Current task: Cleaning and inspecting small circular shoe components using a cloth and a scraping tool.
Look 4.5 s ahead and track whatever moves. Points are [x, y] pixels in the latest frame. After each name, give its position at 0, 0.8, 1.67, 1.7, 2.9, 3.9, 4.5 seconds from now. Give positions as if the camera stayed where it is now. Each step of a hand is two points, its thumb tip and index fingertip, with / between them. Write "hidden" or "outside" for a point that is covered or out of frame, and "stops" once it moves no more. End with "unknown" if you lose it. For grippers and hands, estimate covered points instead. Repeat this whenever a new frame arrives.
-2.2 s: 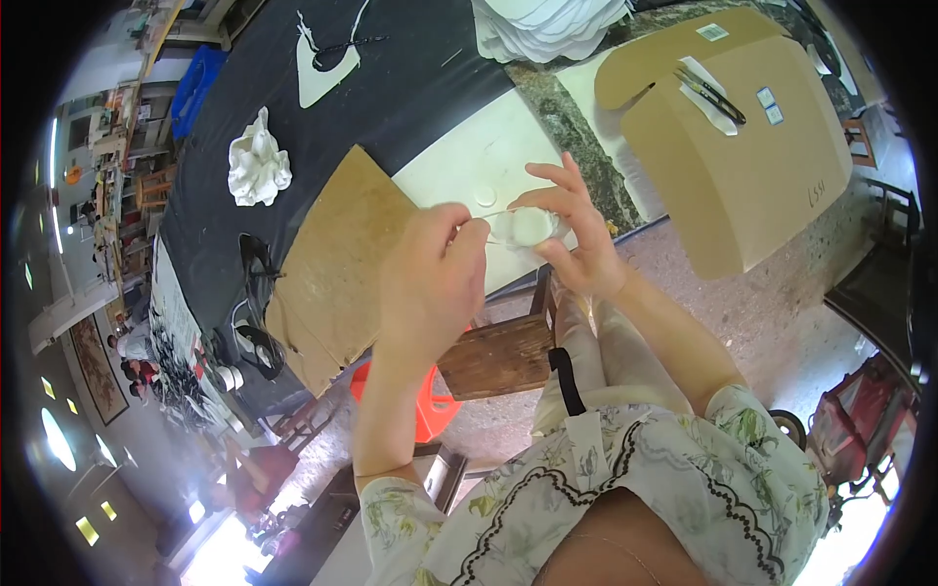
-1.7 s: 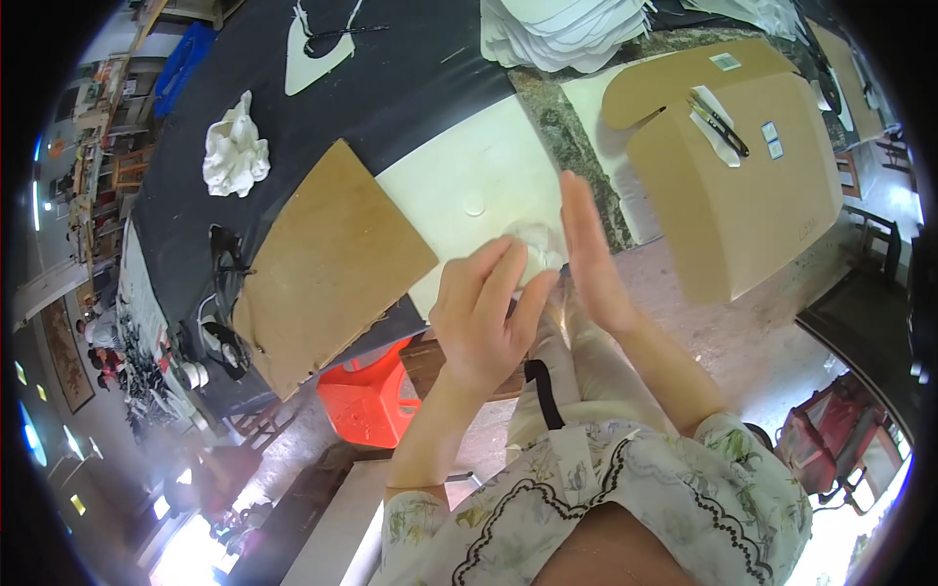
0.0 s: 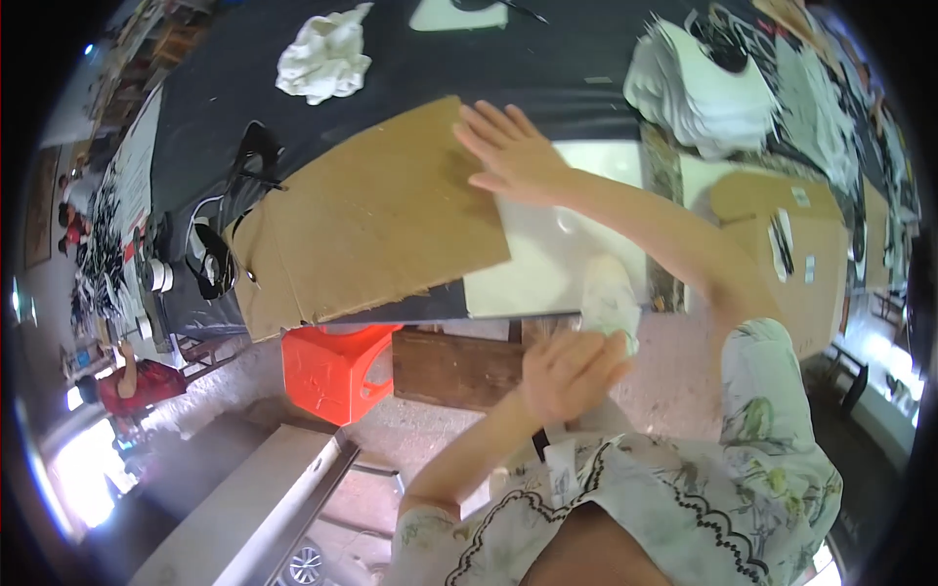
clear plastic bottle: [608, 297] [595, 290] [573, 297] [567, 296] hidden [629, 335] [591, 262]
crumpled white rag: [324, 57] [324, 57] [324, 57] [324, 57] [617, 329] [595, 237] [593, 330]
small white cloth piece: [611, 330] [609, 313] [568, 312] [563, 313] hidden [617, 365] [626, 368]
left hand: [618, 356]/[616, 337] [624, 337]/[616, 314] [564, 318]/[550, 298] [560, 319]/[545, 299] [602, 386]/[602, 378] [625, 388]/[637, 385] [622, 391]/[634, 385]
right hand: [483, 184]/[470, 134] [471, 163]/[461, 115] [489, 108]/[483, 87] [460, 111]/[457, 82] [642, 369]/[621, 328] [624, 286]/[594, 236] [629, 328]/[599, 295]

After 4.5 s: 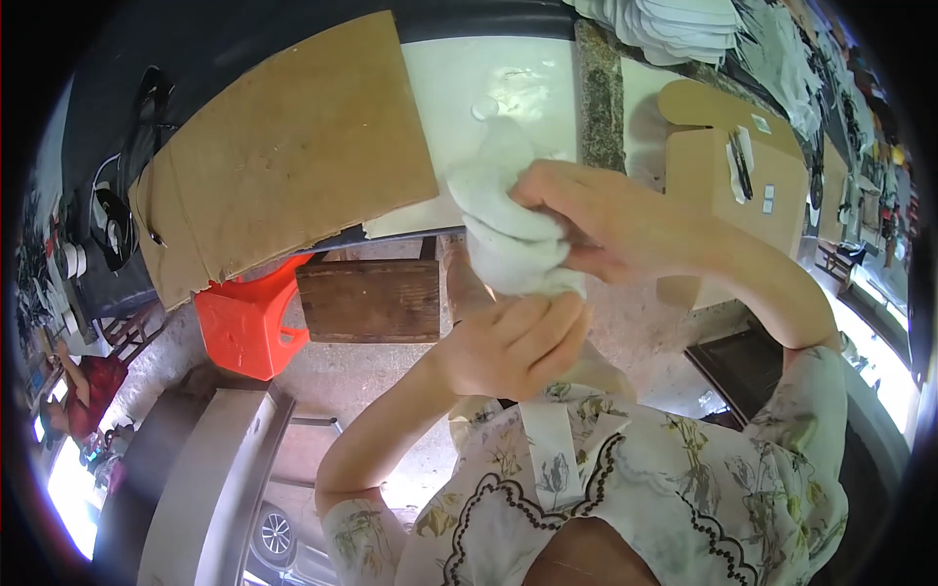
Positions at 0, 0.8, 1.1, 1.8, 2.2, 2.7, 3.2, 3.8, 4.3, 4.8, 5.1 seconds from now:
clear plastic bottle: [507, 154] [544, 204] [546, 201] [562, 190] [570, 197] [588, 204] [596, 186] stops
crumpled white rag: [510, 234] outside outside outside stops
small white cloth piece: [557, 286] [537, 261] [530, 254] [543, 200] [558, 190] [579, 193] [574, 168] [561, 175] [566, 181] [572, 187] [586, 188]
left hand: [553, 315]/[568, 308] [545, 284]/[544, 268] [537, 279]/[534, 260] [534, 213]/[547, 184] [552, 206]/[563, 174] [559, 209]/[575, 164] [587, 156]/[540, 117] [543, 180]/[542, 130] [557, 204]/[591, 162] [553, 209]/[587, 163] [560, 215]/[595, 159]
right hand: [559, 235]/[515, 188] outside outside [623, 87]/[612, 91] [549, 218]/[565, 160] [548, 215]/[573, 146] [562, 208]/[598, 122] [722, 235]/[674, 170] [571, 279]/[629, 168] [566, 255]/[607, 211] [610, 189]/[615, 190]

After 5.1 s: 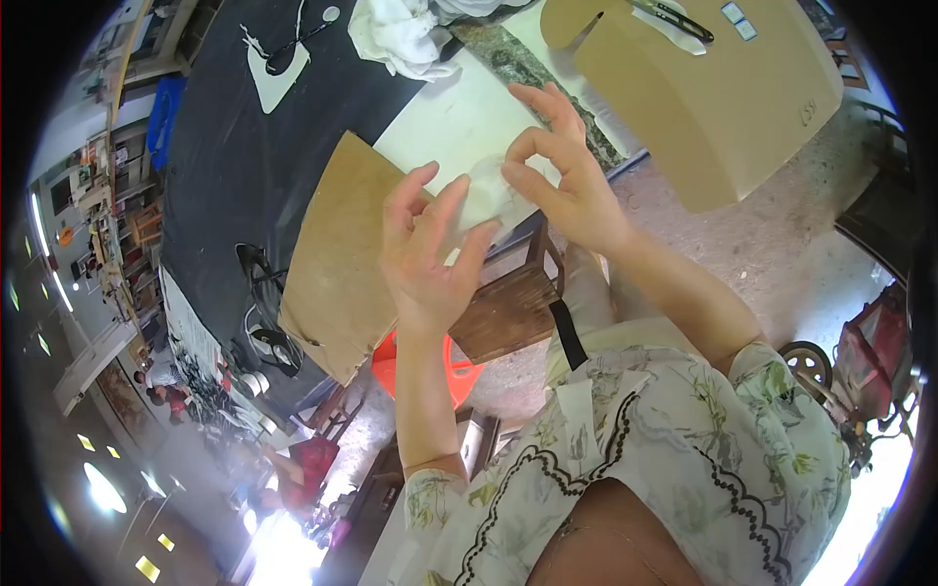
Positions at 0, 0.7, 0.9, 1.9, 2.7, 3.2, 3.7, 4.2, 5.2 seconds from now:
clear plastic bottle: [487, 190] [491, 189] [489, 184] [482, 210] [502, 184] [495, 184] [488, 191] [496, 185] [473, 182]
small white cloth piece: [481, 198] [484, 203] [485, 199] [478, 206] [503, 182] [495, 183] [489, 189] [496, 183] [467, 177]
thin rubber band: hidden hidden hidden hidden [451, 188] [467, 182] [442, 208] [449, 162] [500, 173]
left hand: [484, 226]/[459, 182] [464, 208]/[466, 219] [468, 204]/[465, 215] [497, 199]/[470, 172] [484, 210]/[473, 184] [460, 199]/[450, 181] [395, 192]/[378, 159] [422, 156]/[423, 127] [516, 196]/[512, 205]
right hand: [504, 181]/[514, 175] [500, 179]/[517, 180] [502, 171]/[515, 179] [481, 206]/[451, 155] [486, 204]/[473, 167] [484, 201]/[472, 172] [478, 207]/[469, 181] [482, 207]/[476, 175] [455, 206]/[457, 145]

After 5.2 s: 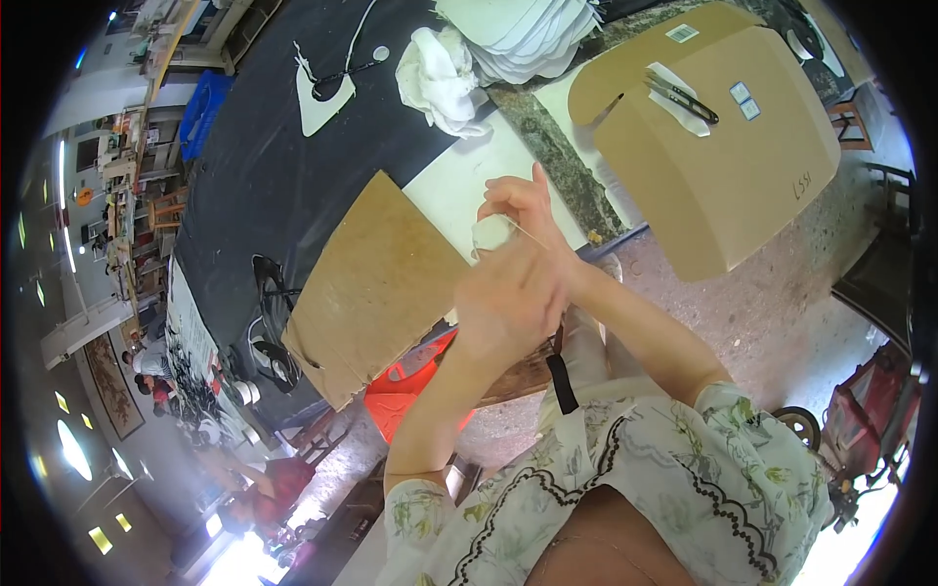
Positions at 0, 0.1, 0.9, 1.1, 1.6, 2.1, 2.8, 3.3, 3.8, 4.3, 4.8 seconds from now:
clear plastic bottle: [497, 236] [504, 234] [515, 236] [517, 229] [513, 221] [509, 213] [505, 220] [501, 230] [503, 230] [506, 216] [509, 201]
small white cloth piece: [492, 231] [500, 231] [510, 233] [515, 226] [510, 217] [505, 209] [496, 216] [495, 226] [500, 229] [505, 207] [511, 183]
thin rubber band: [522, 231] [522, 241] [493, 215] [505, 203] [493, 219] [481, 235] [494, 232] [483, 238] [454, 215] [464, 217] [476, 219]
left hand: [533, 254]/[529, 261] [525, 267]/[522, 277] [495, 210]/[492, 227] [492, 203]/[487, 216] [520, 225]/[512, 237] [508, 266]/[506, 251] [501, 237]/[479, 191] [499, 247]/[480, 202] [433, 234]/[433, 209] [526, 205]/[526, 195] [497, 247]/[488, 238]
right hand: [478, 255]/[488, 202] [485, 251]/[495, 202] [492, 256]/[505, 207] [491, 250]/[504, 182] [476, 255]/[490, 183] [487, 231]/[501, 181] [517, 222]/[510, 196] [506, 244]/[490, 205] [503, 249]/[491, 217] [500, 230]/[492, 197] [509, 208]/[512, 171]

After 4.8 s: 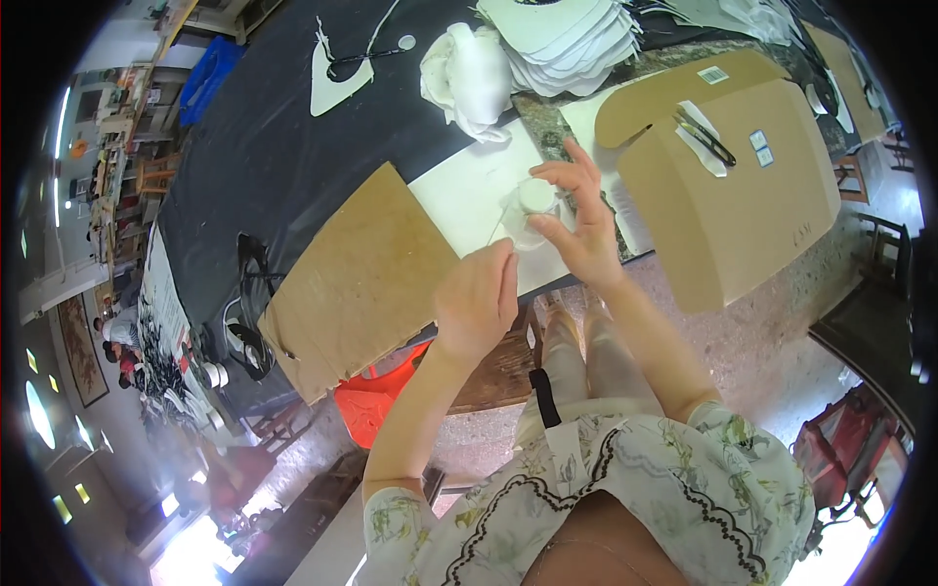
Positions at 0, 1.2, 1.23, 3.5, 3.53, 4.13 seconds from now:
small white cloth piece: [536, 196] [514, 209] [513, 211] [541, 218] [542, 217] hidden
thin rubber band: [497, 227] [506, 228] [505, 230] [515, 226] [516, 229] hidden
left hand: [515, 259]/[508, 249] [520, 251]/[516, 247] [518, 252]/[513, 247] [499, 228]/[498, 223] [503, 237]/[503, 232] [536, 229]/[534, 223]
right hand: [530, 221]/[540, 185] [514, 236]/[524, 204] [515, 236]/[525, 203] [526, 247]/[529, 204] [526, 246]/[529, 202] [502, 250]/[503, 217]

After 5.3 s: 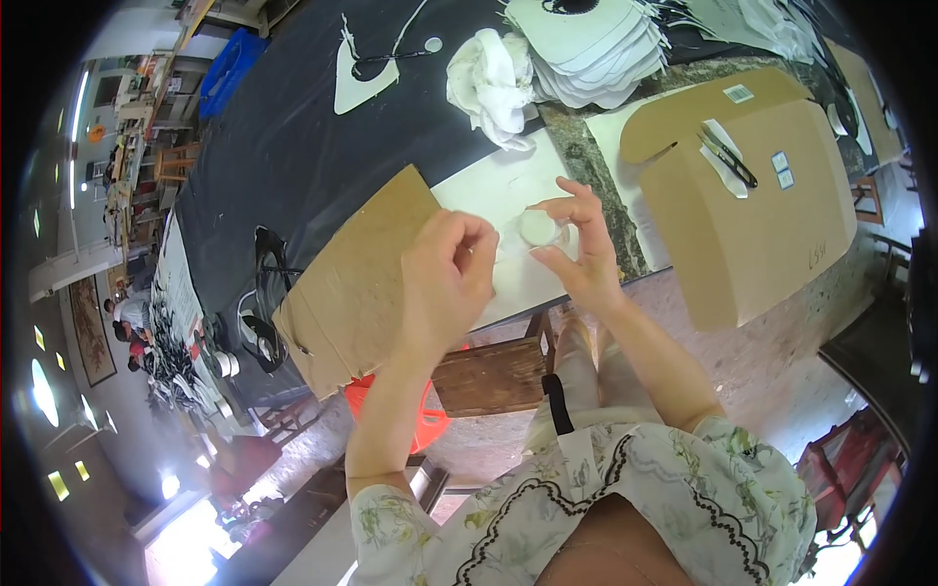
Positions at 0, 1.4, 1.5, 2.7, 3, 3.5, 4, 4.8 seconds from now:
clear plastic bottle: [539, 231] [545, 238] [545, 239] [560, 248] [556, 248] [537, 260] [537, 248] [535, 241]
small white cloth piece: [538, 227] [608, 271] [608, 272] [598, 272] [597, 274] [509, 265] [501, 256] [539, 243]
thin rubber band: [509, 230] [583, 268] [580, 268] [576, 263] [579, 269] [498, 252] [513, 249] [521, 241]
left hand: [490, 241]/[488, 241] [561, 256]/[558, 254] [548, 266]/[548, 266] [553, 264]/[552, 265] [555, 267]/[562, 266] [496, 257]/[499, 255] [457, 243]/[452, 224] [500, 256]/[502, 233]
right hand: [531, 252]/[550, 219] [595, 295]/[621, 255] [595, 297]/[619, 255] [590, 292]/[601, 251] [588, 296]/[599, 256] [521, 287]/[524, 225] [507, 280]/[508, 222] [551, 269]/[546, 227]

